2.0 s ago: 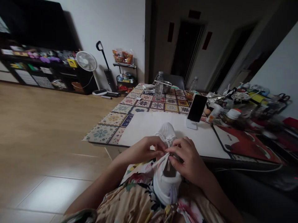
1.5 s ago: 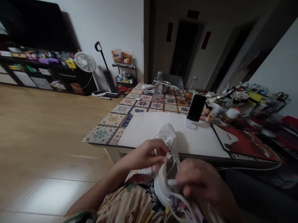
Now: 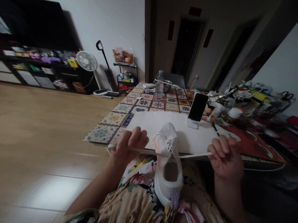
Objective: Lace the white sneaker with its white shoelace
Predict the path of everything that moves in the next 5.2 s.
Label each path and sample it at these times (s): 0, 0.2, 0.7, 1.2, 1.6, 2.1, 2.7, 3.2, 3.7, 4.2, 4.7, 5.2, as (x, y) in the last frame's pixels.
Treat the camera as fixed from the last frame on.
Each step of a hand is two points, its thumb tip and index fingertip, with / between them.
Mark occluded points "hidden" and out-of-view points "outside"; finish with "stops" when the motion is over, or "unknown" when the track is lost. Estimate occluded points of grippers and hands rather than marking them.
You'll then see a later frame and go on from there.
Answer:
white shoelace: (170, 152) (169, 155) (173, 159) (171, 156) (171, 154) (171, 152) (170, 152) (171, 152) (171, 151) (171, 149) (170, 145) (169, 148)
left hand: (124, 151)/(129, 156) (164, 166)/(164, 163) (176, 168)/(173, 167) (172, 160)/(171, 164) (173, 154)/(169, 156) (144, 138)/(140, 141) (157, 157)/(153, 158) (168, 156)/(166, 158) (174, 158)/(171, 151) (174, 156)/(168, 156) (171, 151)/(169, 152) (172, 149)/(166, 152)
right hand: (230, 144)/(221, 151) (197, 152)/(194, 154) (178, 163)/(176, 169) (175, 163)/(172, 164) (181, 164)/(177, 164) (215, 150)/(210, 156) (181, 160)/(183, 162) (180, 154)/(178, 155) (172, 156)/(171, 155) (176, 148)/(176, 148) (171, 152)/(170, 154) (172, 155)/(169, 158)

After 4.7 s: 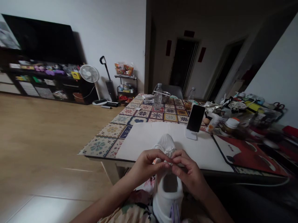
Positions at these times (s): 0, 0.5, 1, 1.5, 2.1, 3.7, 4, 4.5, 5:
white shoelace: (170, 159) (169, 163) (168, 165) (174, 176) (172, 169) (170, 164) (170, 166) (171, 179) (170, 177)
left hand: (171, 166)/(169, 166) (171, 163)/(165, 167) (170, 157)/(163, 161) (168, 177)/(164, 164) (174, 174)/(168, 175) (111, 178)/(135, 174) (117, 194)/(125, 206) (175, 186)/(172, 188) (173, 187)/(168, 187)
right hand: (171, 167)/(169, 169) (171, 171)/(168, 173) (170, 183)/(172, 183) outside (175, 175)/(174, 178) (200, 177)/(196, 180) (214, 167)/(209, 172) (174, 190)/(170, 188) (175, 185)/(171, 185)

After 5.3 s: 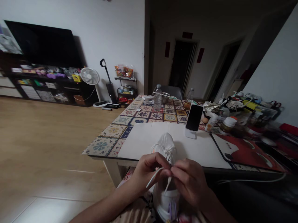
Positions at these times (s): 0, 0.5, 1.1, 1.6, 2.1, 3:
white shoelace: (168, 169) (168, 159) (167, 161) (168, 161) (168, 159) (168, 156)
left hand: (172, 176)/(164, 176) (144, 139)/(143, 143) (156, 164)/(154, 169) (160, 165)/(158, 167) (169, 166)/(169, 158) (170, 163)/(168, 163)
right hand: (174, 176)/(168, 173) (208, 154)/(205, 160) (176, 164)/(177, 169) (186, 167)/(183, 169) (169, 163)/(168, 165) (171, 162)/(168, 163)

